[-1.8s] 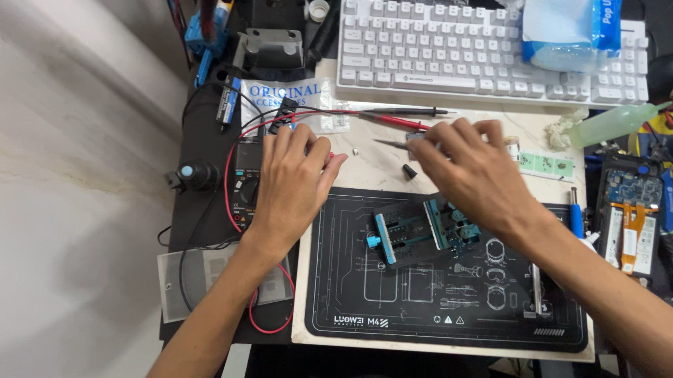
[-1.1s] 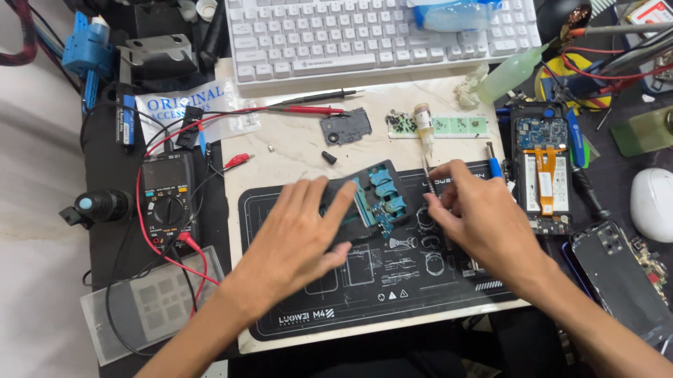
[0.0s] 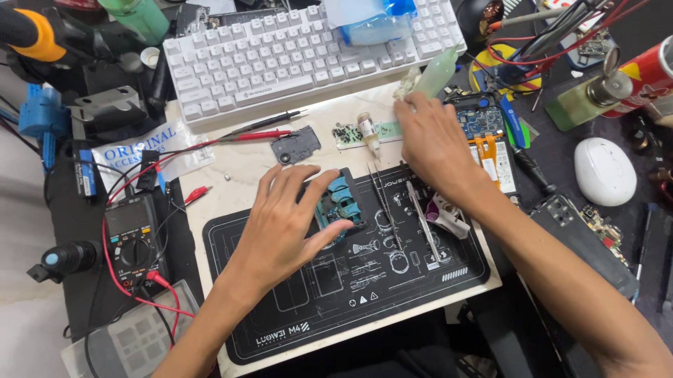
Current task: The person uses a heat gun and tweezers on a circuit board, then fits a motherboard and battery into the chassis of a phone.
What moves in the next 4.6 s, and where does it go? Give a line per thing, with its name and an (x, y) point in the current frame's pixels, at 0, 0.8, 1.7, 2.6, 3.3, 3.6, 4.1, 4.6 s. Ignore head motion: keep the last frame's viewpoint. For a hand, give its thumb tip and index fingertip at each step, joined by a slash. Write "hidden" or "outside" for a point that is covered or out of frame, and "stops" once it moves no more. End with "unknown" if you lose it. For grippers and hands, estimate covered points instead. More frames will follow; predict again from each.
black and teal circuit board holder with small board: (321, 208) (309, 215) stops
crumpled white tissue: (408, 86) (341, 215) (337, 225) (353, 238) (376, 217) (376, 218) (340, 227) (374, 240)
left hand: (349, 226)/(332, 173) (296, 206)/(290, 192) (305, 207)/(295, 197) (299, 211)/(294, 196) (259, 248)/(254, 230) (252, 245)/(252, 238) (259, 244)/(256, 234) (253, 247)/(255, 235)
right hand: (411, 126)/(397, 101) (359, 236)/(348, 223) (366, 255)/(333, 230) (370, 266)/(349, 244) (387, 242)/(370, 218) (389, 240)/(372, 218) (355, 256)/(334, 233) (380, 258)/(378, 244)

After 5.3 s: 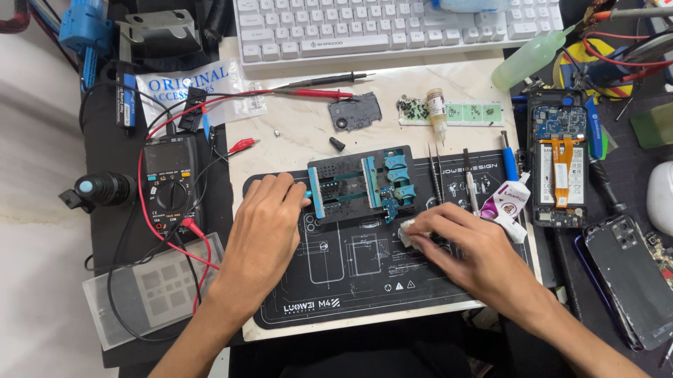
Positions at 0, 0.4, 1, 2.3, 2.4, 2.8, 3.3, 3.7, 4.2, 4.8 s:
black and teal circuit board holder with small board: (362, 184) (362, 184) (362, 184) (369, 195) (365, 197) (334, 216) (318, 227) stops
metal tweezers: (435, 175) (435, 175) (435, 175) (435, 175) (435, 175) (422, 186) (306, 171) (267, 172) (281, 164) (343, 232)
crumpled white tissue: (408, 233) (386, 211) (390, 226) (481, 122) stops
tiny silver component: (277, 132) (277, 132) (277, 132) (277, 132) (277, 132) (277, 132) (277, 132) (277, 132) (277, 135) (329, 204)
left hand: (296, 208)/(300, 197) (297, 209)/(301, 196) (292, 211)/(299, 202) (366, 231)/(358, 172) (368, 237)/(355, 178) (340, 256)/(315, 202) (327, 269)/(293, 218) stops
right hand: (416, 245)/(413, 233) (406, 232)/(389, 207) (412, 246)/(393, 223) (476, 192)/(483, 178) (472, 190)/(479, 179) (429, 209)/(450, 197) (354, 179)/(366, 162) (313, 176)/(330, 161) (312, 169)/(327, 157) (379, 248)/(390, 221)

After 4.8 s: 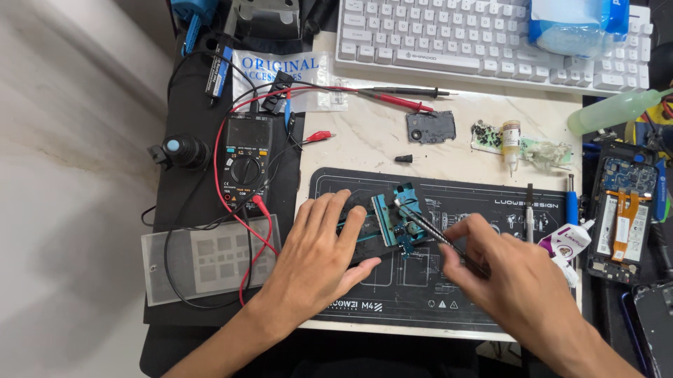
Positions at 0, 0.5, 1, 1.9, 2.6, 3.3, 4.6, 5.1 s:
black and teal circuit board holder with small board: (376, 223) (376, 223) (375, 210) (348, 135) (355, 136) (345, 141) stops
metal tweezers: (431, 229) (415, 271) (444, 256) (494, 207) (528, 218) (570, 233) stops
crumpled white tissue: (547, 154) (547, 154) (547, 154) (547, 154) (547, 154) (547, 154) (547, 154) (565, 157)
tiny silver component: (396, 202) (379, 242) (374, 209) (366, 151) hidden hidden hidden hidden
small black glue cap: (404, 159) (404, 159) (404, 159) (404, 159) (418, 141) hidden hidden hidden
white and purple glue tube: (566, 245) (566, 245) (566, 245) (566, 245) (566, 245) (582, 243) (477, 198) (476, 195)
left hand: (374, 264)/(357, 211) (376, 263)/(358, 208) (377, 250)/(358, 209) (375, 166)/(341, 149) (399, 149)/(381, 158) (585, 248)/(573, 214) (499, 210)/(492, 186) (495, 210)/(489, 184)
right hand: (437, 253)/(450, 229) (422, 296)/(432, 269) (454, 287)/(464, 260) (454, 220)/(472, 204) (413, 147)/(422, 130) outside (530, 221)/(534, 207) (565, 155)/(568, 145)

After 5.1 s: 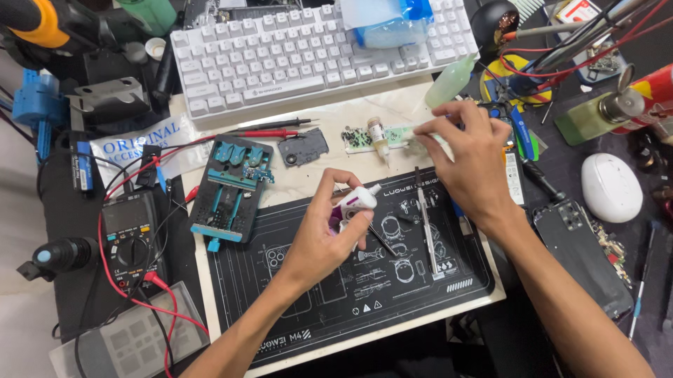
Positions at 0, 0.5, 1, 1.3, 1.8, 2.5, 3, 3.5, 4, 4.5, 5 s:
crumpled white tissue: (431, 140) (390, 190) (381, 204) (378, 206) (395, 204) (393, 211) (389, 208) (399, 220) (421, 154) (423, 161) (423, 161)
white and purple glue tube: (352, 206) (359, 209) (335, 199) (340, 202) (351, 208) (356, 212) (365, 214) (356, 236) (351, 224) (349, 206) (359, 216)
left hand: (371, 215)/(360, 192) (375, 222)/(363, 195) (366, 207)/(349, 182) (369, 212)/(356, 191) (375, 217)/(363, 195) (375, 223)/(365, 202) (369, 224)/(366, 195) (378, 252)/(374, 242) (370, 239)/(366, 230) (372, 214)/(355, 198) (373, 225)/(362, 207)
right hand: (420, 143)/(419, 133) (405, 182)/(397, 172) (399, 199)/(388, 185) (393, 218)/(378, 174) (398, 195)/(384, 185) (398, 205)/(389, 199) (404, 209)/(401, 197) (400, 218)/(398, 207) (437, 155)/(430, 140) (411, 195)/(412, 179) (401, 215)/(401, 207)

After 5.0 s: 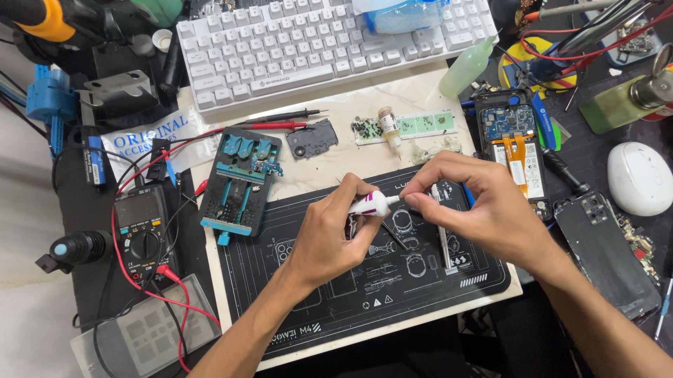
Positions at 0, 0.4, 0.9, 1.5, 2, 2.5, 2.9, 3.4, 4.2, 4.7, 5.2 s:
small black glue cap: hidden hidden hidden hidden (418, 210) (416, 187) (420, 194) (418, 196) (403, 201) (389, 205) hidden
white and purple glue tube: (367, 207) (369, 213) (369, 212) (368, 209) (352, 194) (362, 204) (365, 206) (364, 209) (366, 209) (361, 209) (372, 213)
left hand: (382, 217)/(370, 198) (383, 222)/(377, 202) (379, 223)/(372, 202) (381, 222)/(374, 201) (374, 202)/(361, 188) (384, 217)/(371, 195) (387, 221)/(374, 196) (387, 221)/(374, 197) (384, 223)/(375, 201) (372, 224)/(365, 200) (378, 224)/(376, 206)
right hand: (411, 206)/(411, 198) (415, 214)/(413, 209) (413, 214)/(418, 206) (418, 219)/(426, 205) (412, 221)/(414, 200) (424, 196)/(426, 178) (426, 200)/(430, 185) (425, 203)/(429, 188) (411, 216)/(410, 198) (394, 221)/(400, 205) (390, 215)/(397, 213)

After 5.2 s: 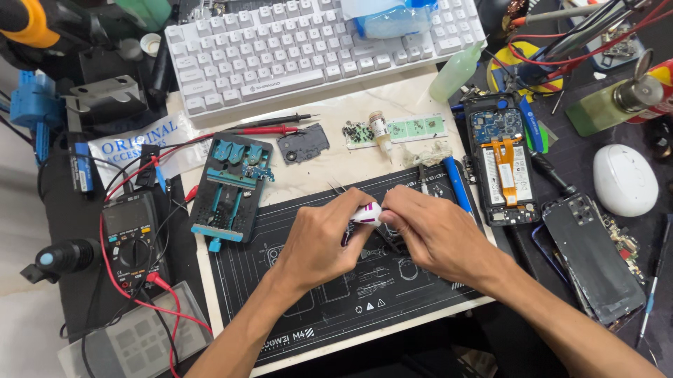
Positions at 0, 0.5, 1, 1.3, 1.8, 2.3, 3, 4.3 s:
white and purple glue tube: (365, 214) (394, 195) (586, 110) (579, 141) stops
black phone back cover: (593, 257) (593, 257) (593, 257) (593, 257) (579, 239) (630, 244) outside outside
phone chassis with copper flex cable: hidden hidden hidden hidden hidden (572, 267) (572, 267) (522, 248)
left hand: (371, 225)/(368, 208) (393, 226)/(367, 176) (419, 229)/(421, 214) (479, 242)/(464, 237) (496, 271)/(469, 269) (482, 268)/(460, 268) (488, 279)/(465, 276) (574, 254)/(577, 247)
right hand: (383, 216)/(390, 214) (438, 189)/(438, 204) (641, 113)/(605, 142) (648, 156)/(640, 168) (569, 280)/(628, 208) (620, 281)/outside (662, 280)/outside outside

